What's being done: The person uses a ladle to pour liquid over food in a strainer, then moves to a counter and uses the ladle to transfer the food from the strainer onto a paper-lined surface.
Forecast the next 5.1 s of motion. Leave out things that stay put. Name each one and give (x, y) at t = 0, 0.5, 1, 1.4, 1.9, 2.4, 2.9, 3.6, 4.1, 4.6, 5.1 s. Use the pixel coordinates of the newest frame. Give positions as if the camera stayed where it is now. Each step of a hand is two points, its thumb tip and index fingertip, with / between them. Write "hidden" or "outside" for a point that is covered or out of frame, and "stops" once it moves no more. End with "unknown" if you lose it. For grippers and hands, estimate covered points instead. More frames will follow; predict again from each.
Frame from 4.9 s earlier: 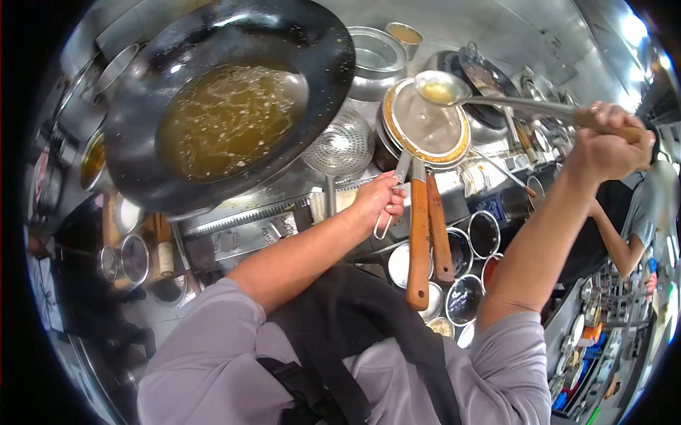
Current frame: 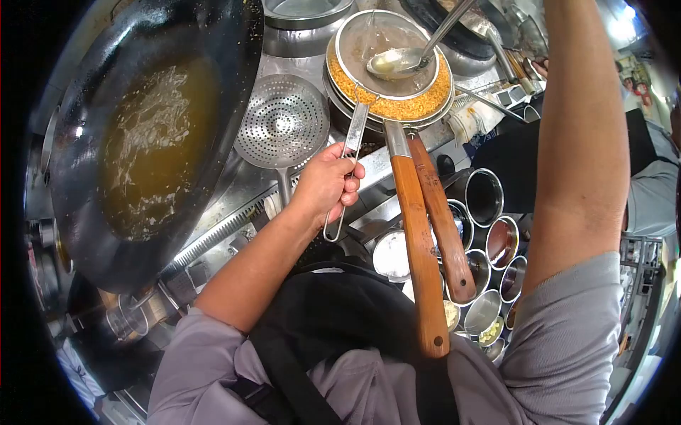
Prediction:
long steel ladle with wooden grip: hidden (518, 76) hidden hidden (611, 85) (475, 37) (453, 37) (473, 25) (439, 27) (491, 66) hidden
small mesh skimmer with wire handle: hidden (384, 78) (373, 96) (356, 68) (426, 106) (405, 92) (393, 85) (392, 71) (382, 69) (383, 80) (378, 90)

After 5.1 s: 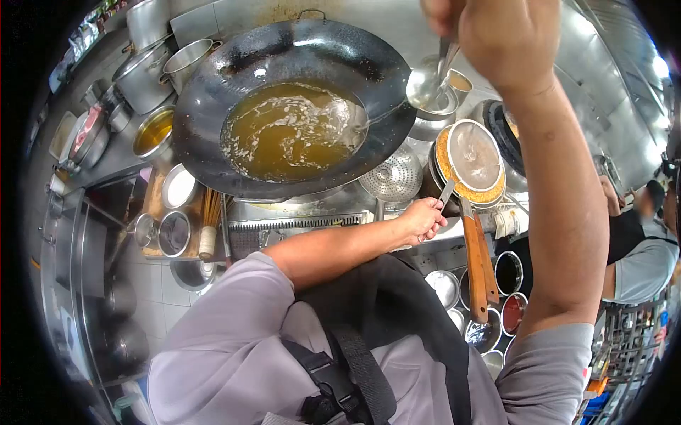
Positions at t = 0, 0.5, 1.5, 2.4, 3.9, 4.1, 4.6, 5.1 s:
long steel ladle with wooden grip: (439, 72) (562, 142) (510, 142) (499, 195) (408, 210) (406, 212) (394, 217) (400, 221)
small mesh skimmer with wire handle: (471, 159) (474, 130) (475, 155) (471, 168) (364, 59) (342, 14) (373, 42) (429, 58)
left hand: (442, 215)/(443, 204) (434, 198)/(435, 182) (446, 209)/(447, 198) (437, 221)/(440, 204) (334, 122)/(336, 109) (315, 103)/(312, 82) (317, 154)/(331, 127) (344, 179)/(360, 150)

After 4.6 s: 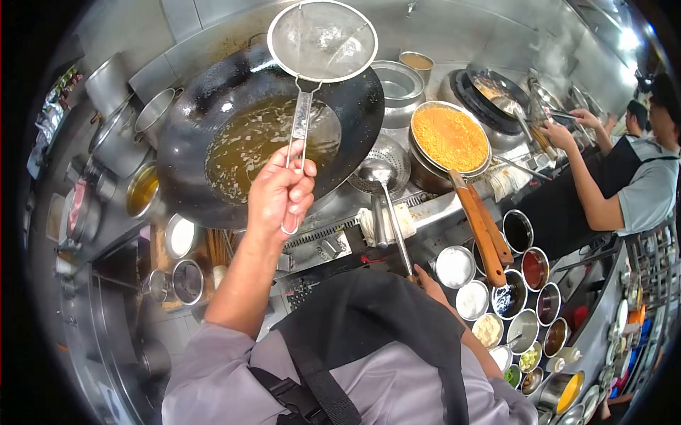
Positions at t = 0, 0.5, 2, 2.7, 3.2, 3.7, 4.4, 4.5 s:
long steel ladle with wooden grip: (390, 207) (396, 210) (396, 210) (396, 210) (396, 210) (394, 217) (488, 286) (524, 319)
small mesh skimmer with wire handle: (319, 51) (375, 50) (390, 64) (459, 135) (444, 209) (444, 209) hidden hidden
large strainer with light wooden handle: (450, 146) (450, 146) (455, 145) (479, 97) (454, 144) stops
golden fried crumbs: (450, 138) (450, 138) (454, 137) (477, 86) (454, 136) stops
left hand: (299, 169)/(304, 141) (329, 184)/(336, 154) (359, 203)/(356, 168) (441, 195)/(439, 184) (387, 229)/(388, 219) (357, 298)/(368, 293) (378, 295)/(391, 300) (397, 271)/(414, 278)
right hand: (408, 286)/(418, 262) (469, 273)/(467, 261) (477, 210)/(474, 210) (531, 203)/(522, 204) (473, 215)/(469, 217) (409, 299)/(430, 276) (452, 417)/(471, 381) outside/(487, 412)

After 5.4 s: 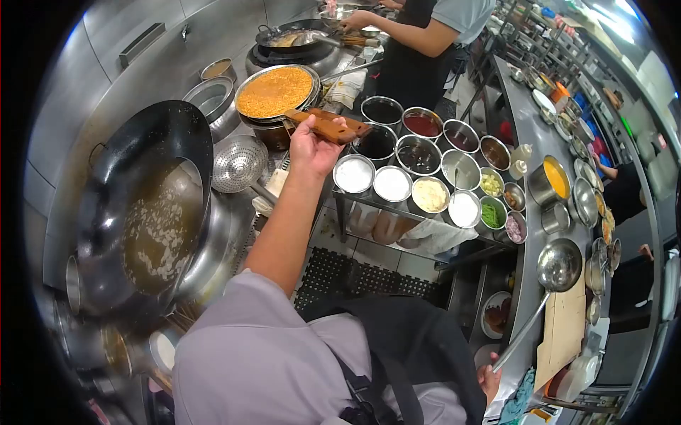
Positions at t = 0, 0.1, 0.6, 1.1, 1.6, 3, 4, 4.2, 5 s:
long steel ladle with wooden grip: (538, 308) (538, 313) (542, 314) (542, 331) (562, 334) (553, 389) (558, 361) (569, 364) (558, 349)
large strainer with light wooden handle: (279, 96) (278, 95) (276, 94) (274, 91) (282, 99) (597, 293) (594, 304) (595, 300) (594, 297)
golden fried crumbs: (275, 91) (275, 90) (274, 90) (277, 87) (285, 90) (602, 293) (597, 306) (597, 302) (595, 299)
left hand: (310, 114)/(327, 112) (309, 110)/(326, 109) (273, 94)/(288, 91) (253, 97)/(253, 98) (275, 222)/(301, 212) (573, 320)/(582, 318) (576, 288)/(582, 291) (577, 284)/(582, 289) (575, 281)/(581, 284)
right hand: (486, 365)/(494, 350) (485, 368)/(490, 354) (489, 367)/(495, 353) (503, 373)/(506, 362) (527, 370)/(530, 363) (519, 413)/(525, 408) (535, 373)/(541, 375) (549, 373)/(553, 375) (540, 368)/(546, 368)

